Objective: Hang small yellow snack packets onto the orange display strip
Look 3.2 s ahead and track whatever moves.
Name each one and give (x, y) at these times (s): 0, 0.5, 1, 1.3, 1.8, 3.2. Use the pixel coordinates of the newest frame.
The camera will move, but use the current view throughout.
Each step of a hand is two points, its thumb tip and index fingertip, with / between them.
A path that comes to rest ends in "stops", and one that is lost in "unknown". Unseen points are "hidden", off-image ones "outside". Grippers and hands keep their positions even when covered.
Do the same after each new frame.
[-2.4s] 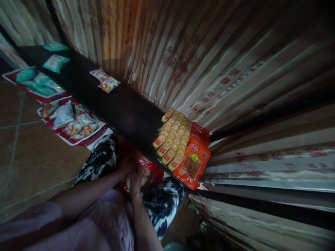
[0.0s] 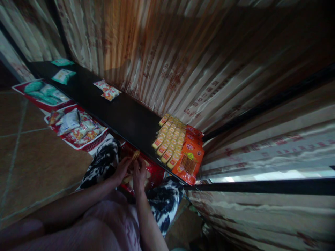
small yellow snack packet: (135, 157) (134, 154) (133, 152) (134, 150) (137, 143) (141, 136)
left hand: (132, 160)/(132, 160) (130, 156)/(132, 159) (130, 155)/(135, 155) (132, 152)/(135, 151) (134, 145)/(138, 146) (138, 141)/(137, 140)
right hand: (137, 162)/(137, 158) (141, 158)/(139, 156) (143, 155)/(140, 153) (144, 152)/(140, 150) (144, 148)/(142, 145) (142, 142)/(142, 138)

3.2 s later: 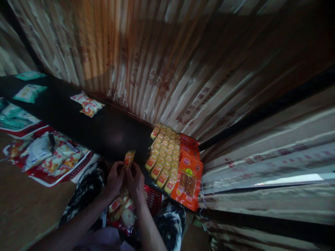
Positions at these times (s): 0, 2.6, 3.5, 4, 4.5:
small yellow snack packet: (129, 159) (152, 136) stops
left hand: (124, 167)/(124, 165) (149, 138)/(151, 138) (151, 135)/(151, 131) (153, 133)/(153, 129) unknown
right hand: (129, 168)/(130, 162) (148, 141)/(148, 134) (167, 148)/(167, 142) stops

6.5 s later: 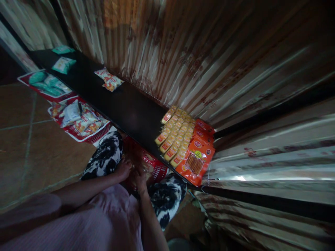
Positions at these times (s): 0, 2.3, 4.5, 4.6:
small yellow snack packet: hidden (133, 168) (133, 163) (134, 161)
left hand: (131, 168)/(135, 167) (133, 161)/(133, 163) (133, 155)/(135, 157) (133, 154)/(134, 156)
right hand: (138, 172)/(134, 166) (140, 168)/(137, 171) (138, 161)/(132, 164) (138, 161)/(133, 163)

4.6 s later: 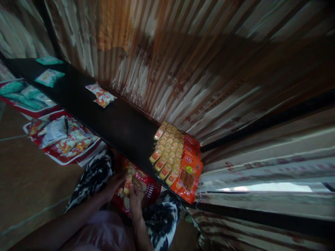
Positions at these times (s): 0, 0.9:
small yellow snack packet: (128, 184) (137, 157)
left hand: (127, 176)/(127, 177) (135, 159)/(135, 154)
right hand: (132, 183)/(127, 186) (141, 168)/(139, 161)

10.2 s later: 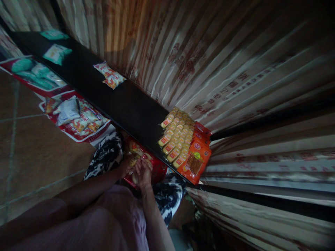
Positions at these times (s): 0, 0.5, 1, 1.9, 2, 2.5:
small yellow snack packet: (133, 162) (134, 160) (134, 164) (138, 163) (139, 162) (141, 158)

